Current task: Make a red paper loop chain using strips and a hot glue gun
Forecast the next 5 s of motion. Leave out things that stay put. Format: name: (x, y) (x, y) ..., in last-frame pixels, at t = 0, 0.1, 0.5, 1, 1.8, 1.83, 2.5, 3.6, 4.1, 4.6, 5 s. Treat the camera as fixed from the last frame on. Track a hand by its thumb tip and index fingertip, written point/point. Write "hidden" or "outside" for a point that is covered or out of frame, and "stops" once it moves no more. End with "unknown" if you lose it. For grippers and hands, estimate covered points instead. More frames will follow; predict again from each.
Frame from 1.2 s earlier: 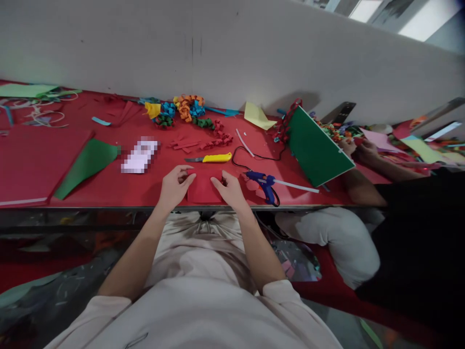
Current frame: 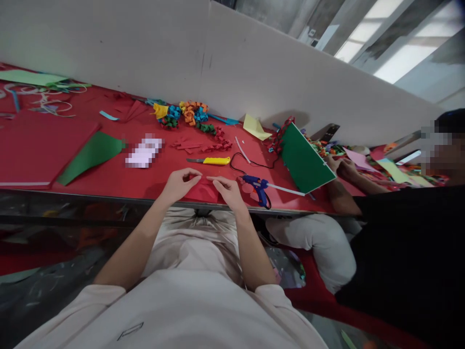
red paper piece: (203, 188) (204, 188) (202, 189) (205, 190) (207, 191) (207, 191) (204, 188) (208, 184) stops
left hand: (201, 177)/(201, 176) (203, 177)/(202, 172) (199, 174)/(198, 177) (202, 178)/(200, 178) (204, 180)/(202, 179) (204, 180)/(202, 180) (200, 175)/(201, 179) (202, 183)/(200, 184) (206, 194)/(206, 184) (206, 192)/(206, 174) (209, 195)/(210, 191)
right hand: (213, 182)/(207, 179) (213, 181)/(208, 178) (210, 184)/(207, 179) (211, 182)/(207, 179) (212, 181)/(208, 179) (212, 181)/(208, 179) (212, 180)/(209, 180) (216, 177)/(213, 176) stops

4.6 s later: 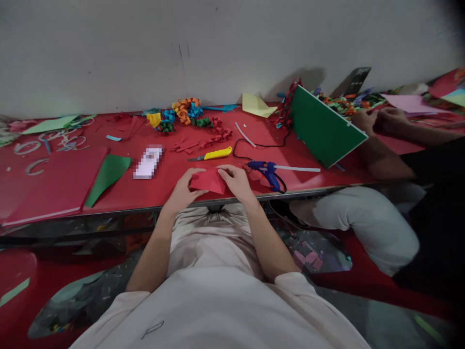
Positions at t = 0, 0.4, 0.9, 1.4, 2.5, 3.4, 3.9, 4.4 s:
red paper piece: (208, 181) (208, 180) (206, 179) (206, 174) (201, 170) (205, 177) (206, 177) (206, 173)
left hand: (208, 190)/(205, 171) (211, 193)/(212, 188) (206, 187)/(205, 184) (210, 190)/(208, 184) (200, 176)/(192, 162) (203, 176)/(199, 171) (206, 179)/(202, 177) (207, 180)/(200, 174)
right hand: (219, 170)/(215, 169) (218, 172)/(214, 170) (216, 174)/(211, 167) (212, 181)/(211, 170) (213, 177)/(216, 164) (213, 176)/(211, 170) (212, 177)/(212, 171) (212, 180)/(210, 168)

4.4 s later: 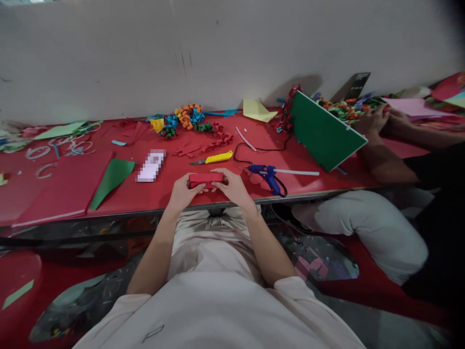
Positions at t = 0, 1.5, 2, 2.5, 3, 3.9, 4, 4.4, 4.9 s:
right hand: (212, 184)/(211, 172) (217, 185)/(206, 182) stops

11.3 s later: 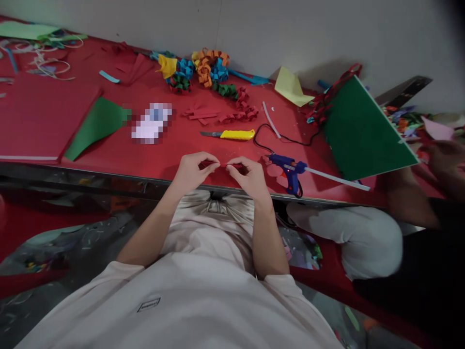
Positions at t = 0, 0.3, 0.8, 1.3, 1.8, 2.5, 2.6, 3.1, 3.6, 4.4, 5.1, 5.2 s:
red paper piece: (222, 169) (222, 167) (224, 163) (226, 168) (235, 171) (235, 157) (233, 158) (232, 155) (230, 156) (229, 158) (226, 161) (232, 163)
blue hot glue gun: (291, 169) (291, 169) (291, 169) (291, 169) (291, 169) (287, 161) (282, 163) (253, 168) (250, 169) (264, 159) (278, 161) (279, 162)
left hand: (218, 164)/(218, 165) (213, 160)/(215, 161) (217, 159)/(217, 158) (222, 166)/(220, 162) (224, 169)/(228, 167) (221, 162)/(226, 156) (221, 162)/(225, 157) (221, 164)/(227, 160) (220, 167)/(226, 158) (219, 166)/(227, 158) (212, 161)/(216, 159) (214, 165)/(217, 162)
right hand: (228, 166)/(226, 165) (229, 164)/(226, 164) (238, 163)/(232, 160) (236, 168)/(231, 163) (249, 168)/(247, 162) (279, 170)/(282, 178) (276, 170)/(276, 178) (250, 177)/(258, 185) (248, 179)/(255, 187) (261, 168)/(265, 179) (274, 174)/(281, 173) (287, 191)/(286, 192)

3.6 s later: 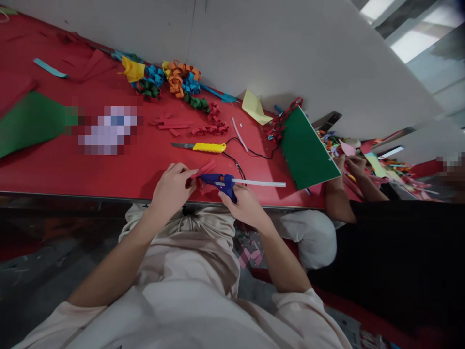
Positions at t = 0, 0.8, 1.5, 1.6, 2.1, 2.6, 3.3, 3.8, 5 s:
red paper piece: (203, 170) (201, 172) (198, 176) (204, 179) (210, 201) (211, 203) (210, 196) (202, 195) (200, 194)
blue hot glue gun: (222, 183) (235, 173) (246, 175) stops
left hand: (192, 180)/(199, 172) (191, 179)/(199, 172) (183, 177)/(188, 173) (185, 182)/(188, 178) (189, 201)/(194, 199) (202, 200)/(202, 202) (199, 195)/(199, 196) (195, 194)/(193, 195) (193, 191)/(189, 190)
right hand: (220, 193)/(227, 200) (232, 181)/(236, 191) (243, 187)/(249, 185) (255, 204)/(254, 204) (212, 207)/(210, 196) (207, 211)/(205, 200) (224, 196)/(214, 195) (217, 201)/(209, 199) (210, 193)/(205, 194)

